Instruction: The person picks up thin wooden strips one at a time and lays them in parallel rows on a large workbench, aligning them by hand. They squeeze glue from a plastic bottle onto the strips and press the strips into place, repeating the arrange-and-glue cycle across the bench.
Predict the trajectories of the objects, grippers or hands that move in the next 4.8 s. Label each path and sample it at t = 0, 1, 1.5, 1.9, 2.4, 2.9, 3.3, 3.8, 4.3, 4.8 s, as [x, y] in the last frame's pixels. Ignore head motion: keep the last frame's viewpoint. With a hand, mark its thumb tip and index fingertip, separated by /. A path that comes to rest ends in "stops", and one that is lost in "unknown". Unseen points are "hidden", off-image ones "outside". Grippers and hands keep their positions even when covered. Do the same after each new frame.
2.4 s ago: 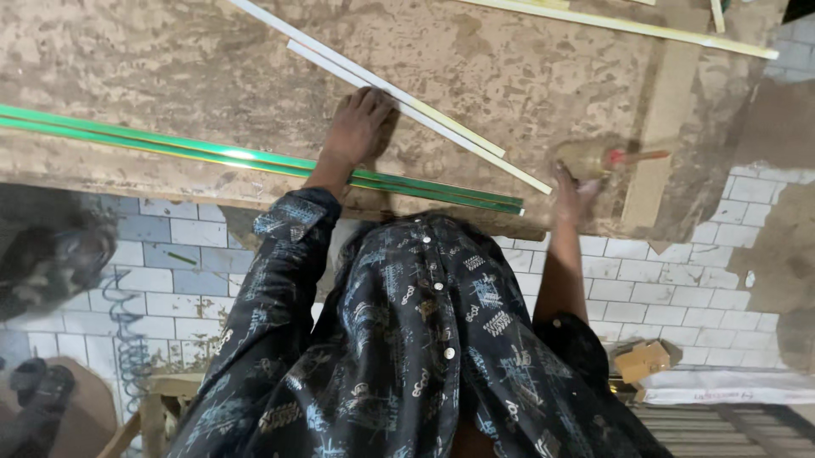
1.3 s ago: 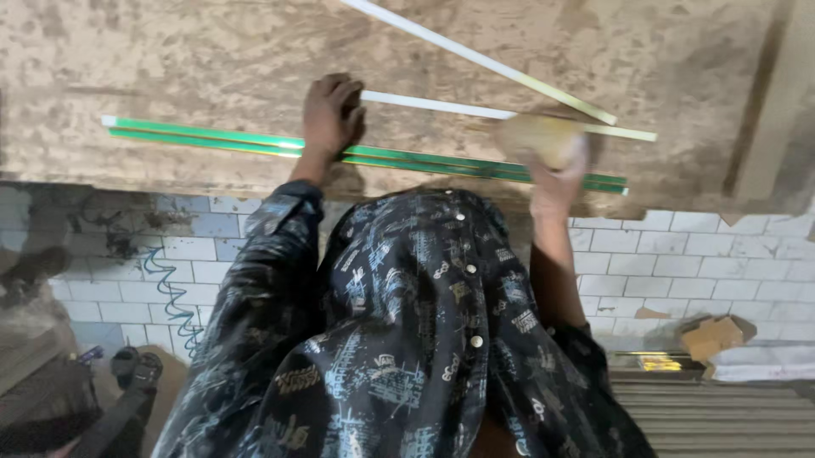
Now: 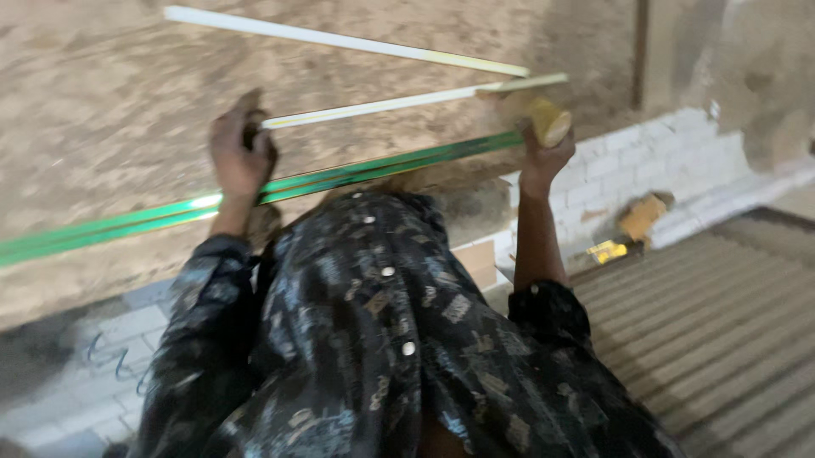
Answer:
plastic glue bottle with red nozzle: [535, 114] [416, 70] [509, 15] outside stops
short white strip: [414, 100] [399, 101] [449, 105] [449, 105] [449, 105] [434, 98] [437, 99] [449, 89] [392, 98] [399, 96]
short white strip: [346, 42] [346, 42] [346, 42] [369, 52] [366, 63] [366, 63] [366, 63] [366, 63] [366, 63] [351, 55]
left hand: [260, 133]/[257, 93] [261, 134]/[253, 96] [212, 64]/[185, 11] [189, 46]/[163, 19] [233, 158]/[223, 124] [273, 137]/[258, 95] [267, 134]/[269, 100] [268, 130]/[267, 96] [303, 122]/[313, 92] [304, 120]/[314, 76]
right hand: [522, 121]/[547, 112] [437, 64]/[423, 53] [528, 36]/outside [480, 56]/[409, 17] [347, 187]/[334, 154] [313, 173]/[276, 134] [363, 167]/[340, 118] [543, 113]/[577, 60] [493, 92]/[543, 62] [421, 104]/[460, 65]

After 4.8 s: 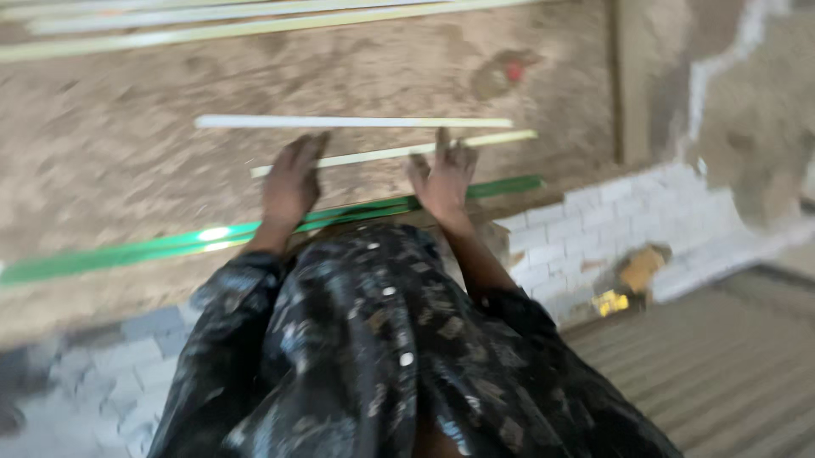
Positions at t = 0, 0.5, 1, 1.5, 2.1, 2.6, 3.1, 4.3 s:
plastic glue bottle with red nozzle: [499, 76] [499, 76] [521, 27] [307, 102] [264, 99] [333, 94] [501, 120] [439, 40]
short white strip: [395, 153] [383, 128] [376, 127] [372, 127] [377, 126] [360, 127] [359, 136] [371, 128]
short white strip: [354, 122] [359, 117] [348, 117] [345, 118] [339, 112] [335, 112] [343, 117] [356, 113]
left hand: [312, 171]/[323, 136] [228, 126]/[219, 98] [215, 121]/[199, 82] [222, 124]/[208, 87] [224, 122]/[216, 87] [216, 123]/[210, 87] [205, 132]/[204, 100] [213, 124]/[202, 92]
right hand: [414, 160]/[447, 129] [445, 112]/[448, 70] [523, 45]/[530, 24] [322, 131]/[334, 76] [280, 117]/[293, 76] [341, 108]/[360, 79] [501, 120]/[524, 115] [453, 38]/[408, 28]

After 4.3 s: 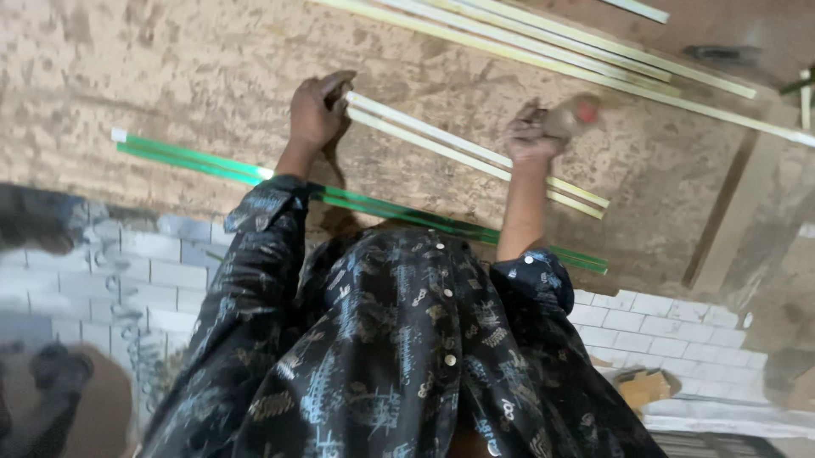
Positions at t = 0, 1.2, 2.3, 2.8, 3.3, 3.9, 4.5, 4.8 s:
plastic glue bottle with red nozzle: [573, 116] [594, 128] stops
short white strip: [471, 162] [475, 172] [484, 171] [485, 159] [597, 35] outside outside outside
short white strip: [475, 150] [498, 149] [512, 167] [529, 169] [732, 37] outside outside outside
left hand: [344, 103]/[351, 74] [342, 96]/[356, 63] [365, 121]/[389, 97] [350, 113]/[370, 89] outside outside outside outside
right hand: [582, 116]/[546, 91] [358, 163]/[352, 101] [554, 235]/[596, 227] [484, 218]/[487, 205] [520, 239]/[526, 228] [630, 282]/[638, 276] [650, 237]/[654, 230] [629, 245]/[633, 238]

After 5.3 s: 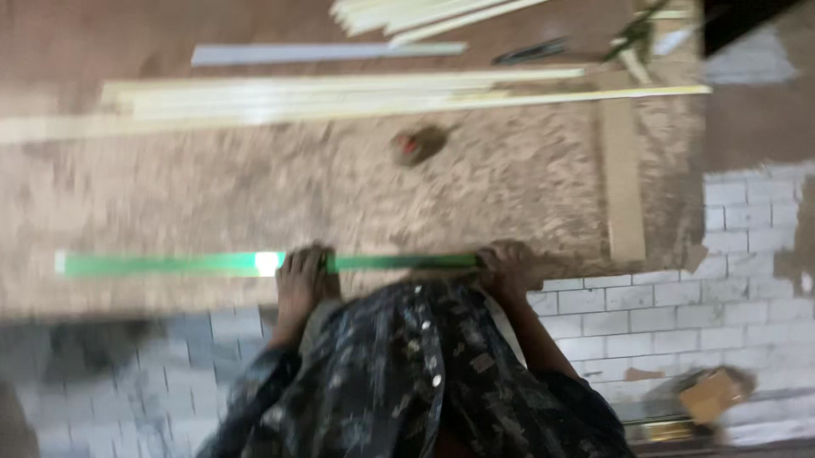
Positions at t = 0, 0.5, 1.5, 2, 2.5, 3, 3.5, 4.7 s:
long green-and-white strip: [287, 267] [299, 249] [302, 248] [248, 269] stops
long green-and-white strip: [287, 260] [294, 247] [310, 237] [306, 244] [261, 263] [313, 246] [344, 227] [273, 225]
left hand: [324, 272]/[320, 247] [335, 261]/[335, 243] [309, 255]/[303, 234] [213, 240]/[220, 225] [181, 248]/[181, 233] [247, 251]/[240, 230] [171, 263]/[144, 243] [184, 226]/[152, 195]
right hand: [478, 266]/[481, 253] [481, 246]/[485, 244] [511, 227]/[521, 207] [478, 234]/[572, 267] [424, 269]/[505, 301] [414, 250]/[414, 231] [604, 244]/[552, 226] [393, 210]/[396, 220]

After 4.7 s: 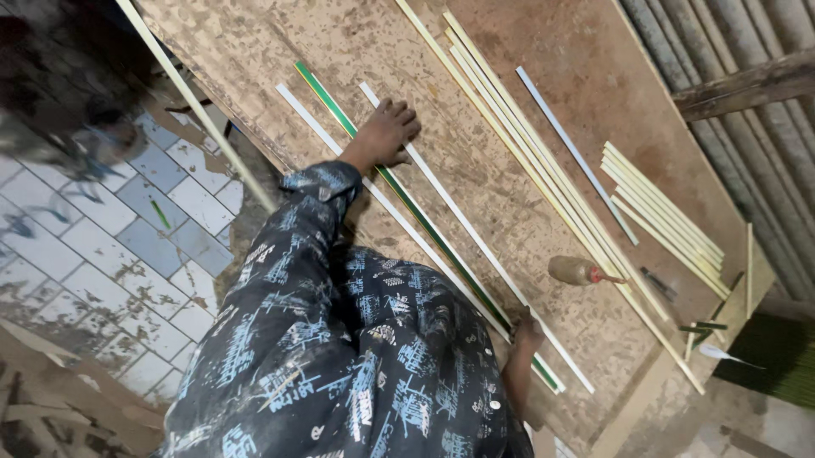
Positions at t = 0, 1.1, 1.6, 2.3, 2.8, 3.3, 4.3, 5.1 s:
plastic glue bottle with red nozzle: [573, 270] [573, 270] [573, 270] [573, 270] [573, 270] [573, 270] [583, 252] [424, 128]
long green-and-white strip: [414, 234] [414, 234] [414, 234] [414, 234] [414, 234] [459, 282] [466, 275] [466, 275]
long green-and-white strip: [474, 234] [474, 234] [474, 234] [473, 233] [471, 243] [484, 257] [475, 220] [480, 223]
long green-and-white strip: [423, 220] [425, 231] [426, 232] [448, 236] [452, 257] [455, 268] [462, 239] [473, 251]
long green-and-white strip: [439, 233] [427, 225] [437, 228] [459, 230] [469, 251] [479, 264] [471, 226] [477, 232]
left hand: [412, 165]/[423, 126] [417, 202]/[414, 200] [432, 209]/[438, 197] [423, 177]/[416, 129] [355, 139]/[346, 95] [358, 142]/[363, 95] [370, 146]/[355, 95] [369, 137]/[354, 83]
right hand: [530, 297]/[520, 303] [502, 319]/[504, 316] [521, 329]/[538, 332] [512, 322]/[543, 328] [516, 332]/[550, 346] [520, 328]/[554, 342] [576, 240]/[582, 239] [401, 139]/[436, 113]

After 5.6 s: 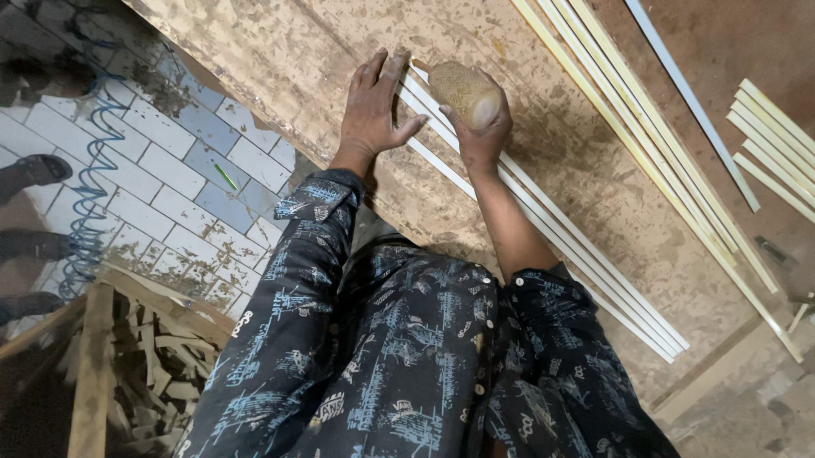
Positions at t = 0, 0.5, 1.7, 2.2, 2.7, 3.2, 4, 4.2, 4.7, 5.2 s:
plastic glue bottle with red nozzle: [463, 93] [501, 128] [651, 350] [696, 401] [636, 311] [658, 228] stops
long green-and-white strip: [548, 204] [548, 204] [524, 207] [515, 210] [535, 210] [558, 220] [410, 56] [409, 63] [547, 197] [529, 206]
long green-and-white strip: [540, 221] [539, 226] [514, 225] [507, 229] [524, 228] [547, 241] [473, 159] [469, 155] [495, 193] [516, 224]
long green-and-white strip: [544, 214] [543, 217] [520, 217] [512, 221] [529, 220] [552, 231] [414, 84] [416, 85] [474, 157] [520, 215]
left hand: [426, 116]/[403, 52] [422, 116]/[399, 52] [392, 112]/[375, 54] [400, 108]/[372, 43] [412, 125]/[396, 66] [433, 126]/[399, 53] [413, 116]/[398, 52] [412, 117]/[398, 53] [408, 113]/[393, 58] [388, 107]/[374, 51]
right hand: [441, 106]/[479, 77] [482, 135]/[515, 121] [639, 340]/[652, 352] [696, 386]/[705, 405] [641, 312]/[638, 307] [665, 212]/[654, 191] [424, 108]/[408, 63] [424, 101]/[410, 60] [416, 111]/[407, 64] [520, 240]/[532, 218]

